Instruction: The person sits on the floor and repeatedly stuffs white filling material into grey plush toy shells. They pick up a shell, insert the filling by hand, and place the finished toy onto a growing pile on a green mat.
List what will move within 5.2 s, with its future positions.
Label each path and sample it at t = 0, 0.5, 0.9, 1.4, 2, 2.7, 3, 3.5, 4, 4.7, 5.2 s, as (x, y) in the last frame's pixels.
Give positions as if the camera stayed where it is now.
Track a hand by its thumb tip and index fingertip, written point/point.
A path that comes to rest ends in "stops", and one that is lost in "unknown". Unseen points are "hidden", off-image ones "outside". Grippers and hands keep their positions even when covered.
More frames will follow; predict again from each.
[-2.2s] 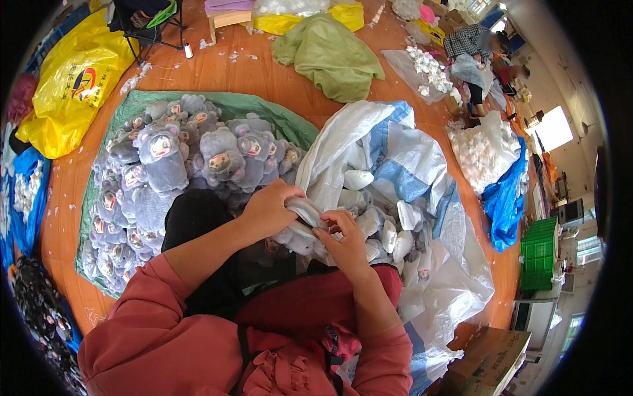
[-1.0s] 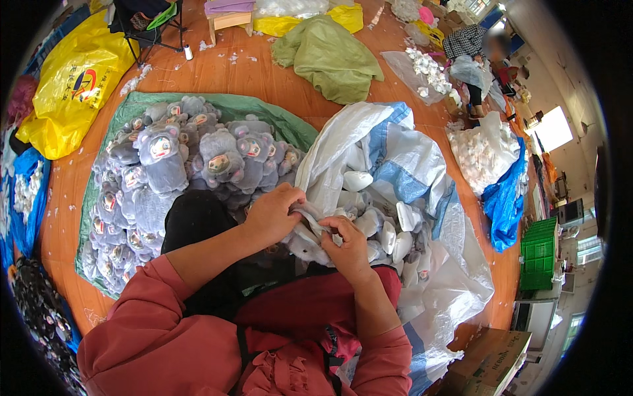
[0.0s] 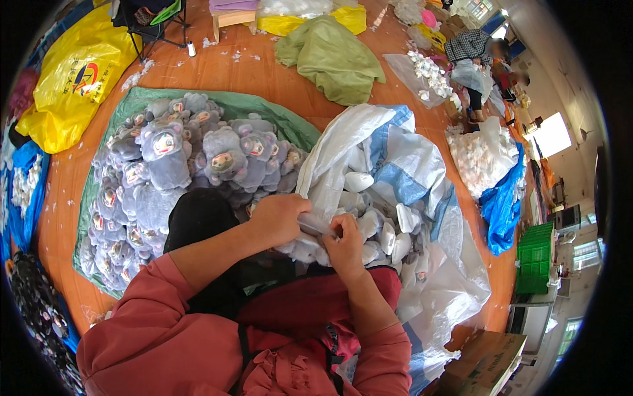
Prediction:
grey plush toy with doll face: (309, 236) (305, 231) (306, 233) (310, 230) (323, 222) (321, 200) (315, 185) (300, 151) (207, 159) stops
left hand: (294, 222)/(303, 215) (298, 221)/(301, 209) (294, 215)/(301, 207) (300, 212)/(305, 206) (311, 222)/(313, 204) (312, 202)/(311, 198) (309, 190)/(308, 186) (284, 150)/(286, 146) (197, 183)/(201, 170) (309, 193)/(319, 178) (298, 206)/(304, 195)
right hand: (325, 233)/(334, 227) (322, 228)/(330, 220) (322, 234)/(329, 225) (326, 231)/(333, 216) (368, 207)/(353, 202) (331, 216)/(326, 211) (329, 222)/(339, 204) (330, 223)/(342, 194) (325, 226)/(325, 211) (371, 263)/(377, 254) (341, 280)/(348, 272)

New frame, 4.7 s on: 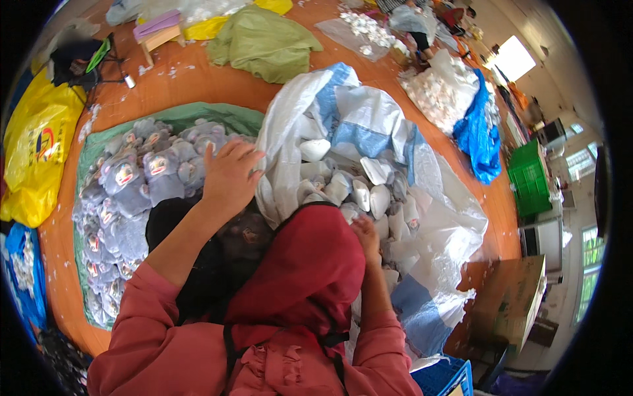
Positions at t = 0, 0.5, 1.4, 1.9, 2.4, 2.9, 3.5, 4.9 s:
grey plush toy shell with white lining: hidden hidden (302, 173) (257, 208) (287, 198) (287, 198) (264, 210) (268, 204)
left hand: (255, 174)/(259, 155) (251, 190)/(253, 177) (237, 147)/(259, 146) (252, 163)/(264, 167) (271, 170)/(282, 174) (274, 188)/(277, 172) (267, 194)/(267, 188) (271, 211)/(268, 170)
right hand: (352, 225)/(357, 214) (329, 251)/(334, 241) (342, 195)/(346, 159) (265, 192)/(275, 175) (295, 179)/(304, 160) (292, 182)/(297, 164) (272, 216)/(277, 195) (272, 217)/(277, 194)

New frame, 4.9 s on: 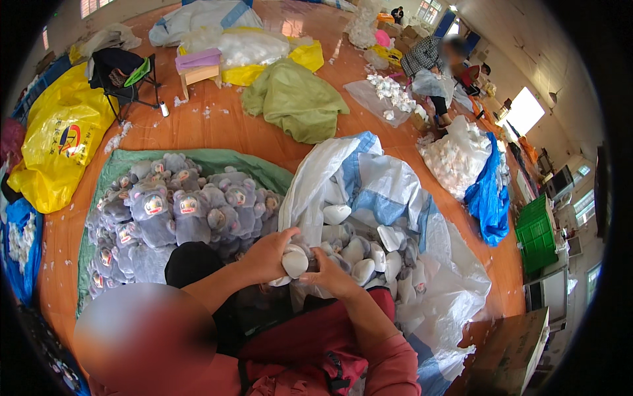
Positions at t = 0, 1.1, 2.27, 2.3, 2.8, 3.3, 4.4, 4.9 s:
grey plush toy shell with white lining: (294, 262) (292, 265) (285, 276) (285, 276) (291, 291) hidden (309, 258) (302, 268)
left hand: (295, 269)/(298, 231) (297, 255)/(302, 244) (294, 253)/(293, 253) (293, 252)/(293, 253) (307, 268)/(314, 265) (310, 278)/(320, 273) (315, 280)/(317, 250) (302, 267)/(309, 251)
right hand: (297, 274)/(301, 253) (292, 267)/(303, 258) (287, 264)/(301, 256) (287, 263)/(301, 255) (293, 268)/(294, 252) (290, 269)/(287, 257) (319, 249)/(319, 242) (318, 264)/(305, 249)

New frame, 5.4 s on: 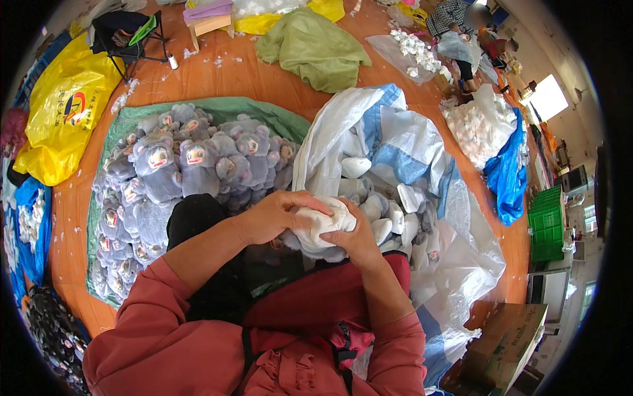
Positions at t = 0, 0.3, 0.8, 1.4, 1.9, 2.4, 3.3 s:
grey plush toy shell with white lining: (320, 227) (322, 219) (315, 208) (313, 222) (321, 224) (316, 210) (309, 213)
left hand: (314, 231)/(326, 216) (319, 224)/(326, 212) (310, 209)/(314, 186) (303, 215)/(317, 204) (312, 239)/(336, 208) (305, 215)/(317, 190) (297, 201)/(296, 192)
right hand: (321, 236)/(327, 202) (319, 225)/(327, 204) (319, 219)/(321, 198) (312, 217)/(317, 203) (315, 217)/(325, 207) (315, 210)/(326, 204) (304, 220)/(322, 193)

